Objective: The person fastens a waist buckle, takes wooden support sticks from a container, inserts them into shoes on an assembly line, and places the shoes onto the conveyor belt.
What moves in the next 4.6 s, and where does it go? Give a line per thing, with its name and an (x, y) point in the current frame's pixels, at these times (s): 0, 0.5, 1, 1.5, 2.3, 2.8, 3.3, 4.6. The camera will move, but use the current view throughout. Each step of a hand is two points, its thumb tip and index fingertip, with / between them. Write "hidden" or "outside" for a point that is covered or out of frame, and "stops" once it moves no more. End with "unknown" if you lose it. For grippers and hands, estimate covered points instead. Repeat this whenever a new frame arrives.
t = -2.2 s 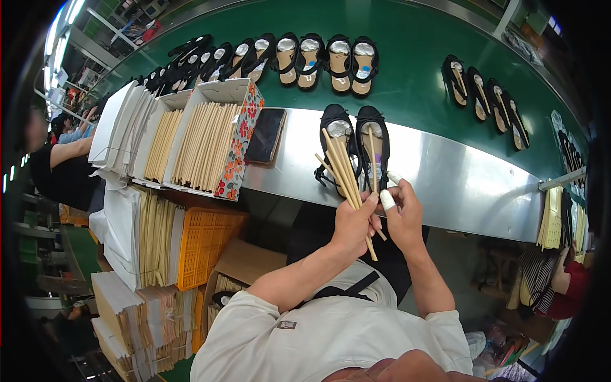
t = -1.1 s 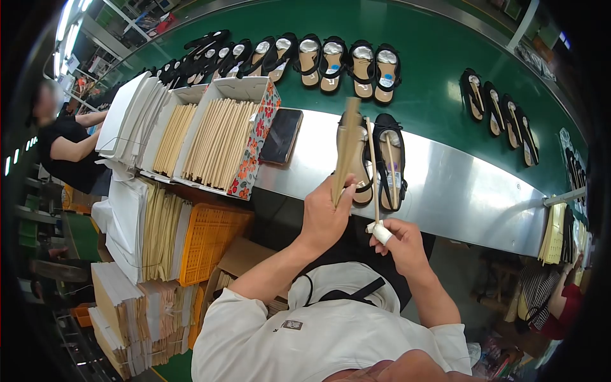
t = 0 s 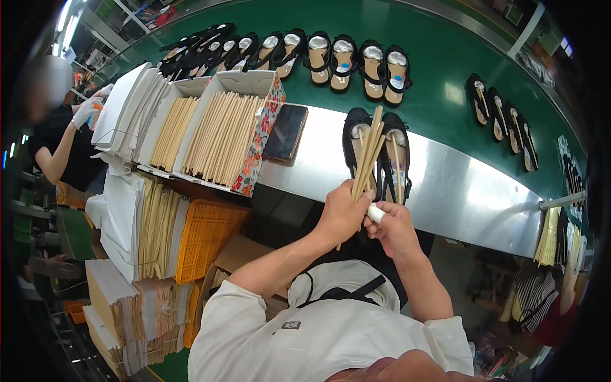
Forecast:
bundle of wooden sticks: (364, 167) (362, 166) (356, 169) (340, 184) (337, 188) (338, 196) (340, 194) (344, 182)
wooden support stick: (366, 172) (367, 180) (369, 179) (369, 165) (367, 161) (362, 163) (365, 154) (454, 176)
left hand: (370, 192)/(367, 192) (370, 193)/(368, 195) (367, 194)/(367, 195) (366, 188)/(368, 187) (362, 195)/(364, 192) (361, 195)/(362, 195) (365, 199)/(362, 197) (352, 187)/(366, 180)
right hand: (371, 211)/(367, 213) (368, 213)/(362, 214) (376, 206)/(379, 196) (377, 205)/(377, 190) (377, 202)/(371, 191) (381, 206)/(375, 191) (372, 180)/(370, 161) (363, 243)/(357, 242)

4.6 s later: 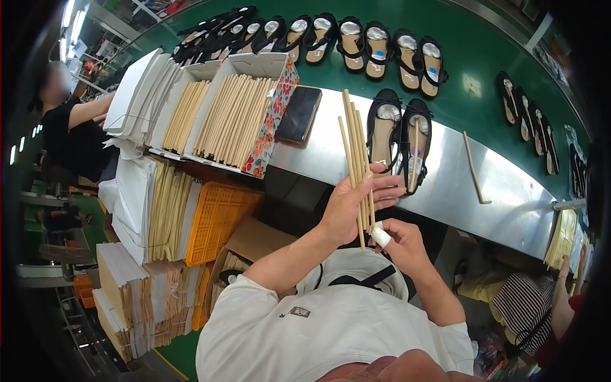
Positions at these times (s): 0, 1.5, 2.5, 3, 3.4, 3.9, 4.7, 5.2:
bundle of wooden sticks: (359, 167) (400, 153) (389, 153) (381, 152) (383, 154) (346, 167) (359, 170) (356, 176)
wooden support stick: (369, 191) (388, 156) (384, 156) (386, 167) (387, 164) (387, 153) (389, 145) (383, 143)
left hand: (367, 173)/(382, 167) (372, 170)/(380, 162) (386, 180)/(381, 182) (388, 179)/(382, 179) (388, 179)/(383, 178) (368, 180)/(372, 177) (382, 183)/(380, 179) (380, 182)/(379, 179)
right hand: (375, 231)/(370, 230) (387, 203)/(381, 207) (386, 203)/(381, 204) (385, 201)/(380, 203) (385, 200)/(382, 197) (389, 195)/(395, 179) (398, 187)/(394, 174) (393, 195)/(387, 178)

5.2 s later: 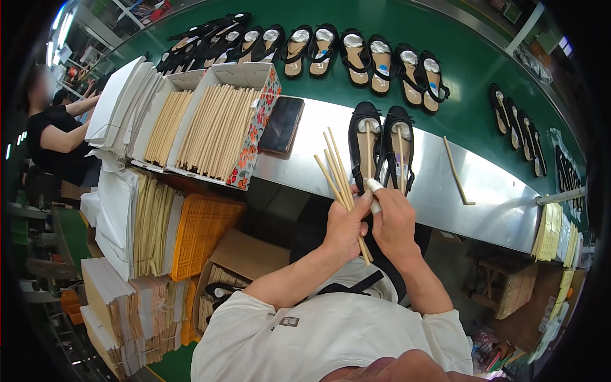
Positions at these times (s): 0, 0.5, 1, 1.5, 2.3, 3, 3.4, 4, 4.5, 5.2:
black slingback shoe: (366, 145) (368, 148) (367, 151) (364, 150) (405, 141) (475, 104) stops
black slingback shoe with sticker: (398, 149) (398, 149) (398, 149) (398, 149) (437, 134) (490, 115) stops
black slingback shoe: (409, 74) (409, 74) (409, 74) (409, 74) (409, 74) (422, 71) (422, 92) (367, 147) (358, 141) (358, 141)
black slingback shoe with sticker: (432, 82) (432, 82) (432, 82) (432, 82) (432, 82) (446, 69) (442, 94) (402, 146) (397, 150) (397, 150)
bundle of wooden sticks: (343, 186) (340, 189) (342, 190) (339, 186) (333, 146) (378, 125) (343, 118) (323, 133) (355, 173) (419, 195)
wooden support stick: (368, 153) (367, 157) (369, 158) (366, 158) (420, 151) (479, 107) stops
wooden support stick: hidden hidden hidden hidden hidden hidden hidden hidden (359, 177) (407, 179)
left hand: (367, 192)/(366, 189) (364, 192)/(362, 192) (363, 194)/(359, 192) (360, 193)/(357, 193) (353, 156)/(360, 159) (390, 132)/(395, 140) (356, 123)/(363, 124) (338, 153)/(347, 154) (369, 195)/(383, 194) (392, 202)/(401, 191)
right hand: (380, 203)/(374, 187) (397, 196)/(391, 178) (393, 128)/(381, 108) (379, 122)/(368, 105) (438, 154)/(435, 146) (437, 90)/(432, 83) (442, 96)/(436, 91) (395, 167)/(391, 155) (371, 234)/(368, 221) (404, 228)/(397, 231)

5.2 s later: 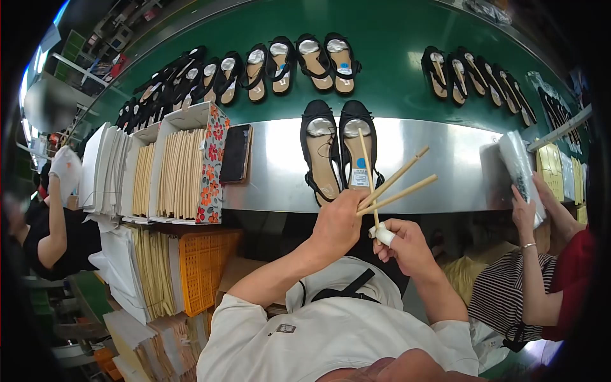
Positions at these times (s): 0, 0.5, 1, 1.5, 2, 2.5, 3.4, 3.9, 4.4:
black slingback shoe with sticker: (359, 149) (359, 149) (359, 149) (359, 149) (359, 149) (359, 149) (347, 148) (347, 147) (338, 149)
bundle of wooden sticks: (387, 192) (378, 180) (364, 167) (360, 167) (346, 199) (324, 187) (323, 189) (324, 188) (309, 191)
wooden support stick: (369, 179) (359, 171) (354, 168) (355, 168) (354, 167) (353, 162) (342, 164) (343, 163) (335, 160)
left hand: (358, 208)/(365, 193) (358, 204)/(359, 189) (363, 200)/(357, 191) (363, 200)/(357, 190) (353, 207)/(353, 201) (356, 200)/(357, 194) (350, 200)/(353, 199) (351, 202)/(359, 206) (329, 202)/(340, 201)
right hand: (378, 232)/(372, 237) (371, 222)/(367, 229) (366, 217)/(362, 222) (363, 219)/(359, 220) (367, 215)/(369, 202) (366, 211)/(365, 197) (369, 202)/(371, 188) (366, 203)/(368, 186) (344, 250)/(341, 249)

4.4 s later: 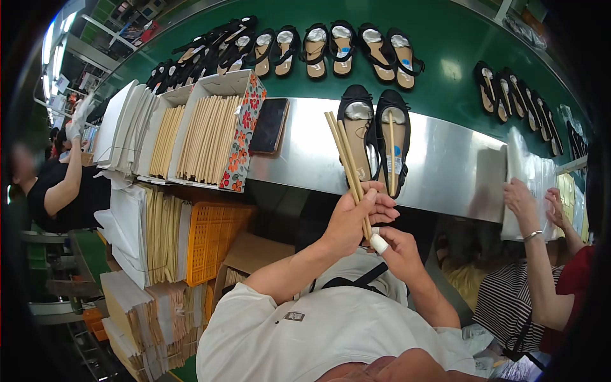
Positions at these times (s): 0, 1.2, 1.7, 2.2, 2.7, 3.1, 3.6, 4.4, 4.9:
black slingback shoe with sticker: (392, 142) (392, 142) (392, 142) (392, 142) (392, 142) (392, 142) (392, 142) (392, 142) (383, 123)
bundle of wooden sticks: (351, 174) (371, 166) (358, 150) (358, 149) (338, 165) (317, 166) (318, 165) (319, 179) (331, 164)
wooden support stick: (392, 153) (392, 153) (392, 153) (392, 153) (392, 153) (392, 153) (392, 153) (392, 153) (381, 120)
wooden support stick: (359, 191) (363, 158) (358, 157) (357, 154) (356, 152) (356, 149) (353, 145) (349, 145) (360, 148)
left hand: (370, 189)/(380, 189) (357, 190)/(359, 178) (363, 185)/(360, 189) (362, 182)/(358, 185) (349, 184)/(350, 181) (354, 183)/(356, 179) (351, 184)/(352, 181) (348, 185)/(356, 182) (354, 184)/(361, 185)
right hand: (374, 241)/(370, 240) (369, 205)/(364, 210) (361, 204)/(357, 207) (359, 204)/(356, 202) (361, 199)/(367, 184) (364, 198)/(364, 183) (365, 188)/(358, 177) (367, 186)/(363, 171) (379, 149)/(376, 144)

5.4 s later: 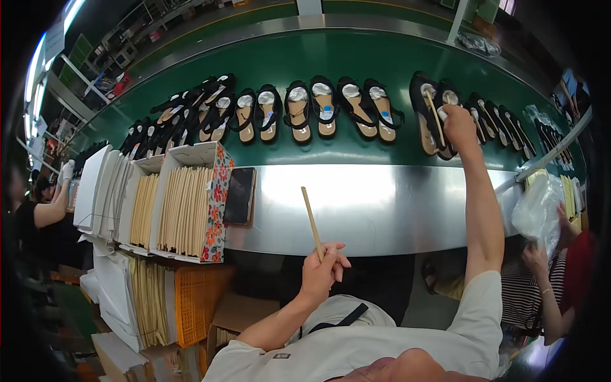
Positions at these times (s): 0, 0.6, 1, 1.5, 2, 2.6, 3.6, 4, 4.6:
black slingback shoe with sticker: (450, 113) (436, 116) stops
black slingback shoe: (357, 108) (355, 115) (322, 192) (299, 212) (293, 204) stops
black slingback shoe with sticker: (381, 111) (376, 108) (355, 181) (333, 199) (331, 195) (330, 203) stops
bundle of wooden sticks: (314, 227) (290, 220) (227, 210) (169, 192) hidden hidden hidden hidden hidden
bundle of wooden sticks: hidden hidden hidden hidden (147, 205) (128, 195) (303, 238) (293, 241) (363, 233)
wooden support stick: (405, 148) (439, 118) stops
wooden support stick: (436, 119) (420, 112) stops
wooden support stick: hidden hidden hidden hidden hidden hidden (319, 237) (336, 239) (336, 216)
left hand: (330, 245)/(340, 246) (300, 224)/(318, 226) (240, 219)/(255, 215) (166, 208)/(167, 207) (148, 215)/(148, 217) (133, 212)/(129, 212) (323, 252)/(325, 241) (319, 249)/(322, 246) (337, 255)/(339, 235)
right hand: (450, 118)/(443, 110) (371, 121)/(379, 124) (345, 220)/(353, 221) (330, 246)/(333, 245) (331, 245)/(335, 244) (325, 247)/(321, 235) (338, 283)/(336, 275) (346, 281)/(345, 274) (349, 269)/(346, 272)

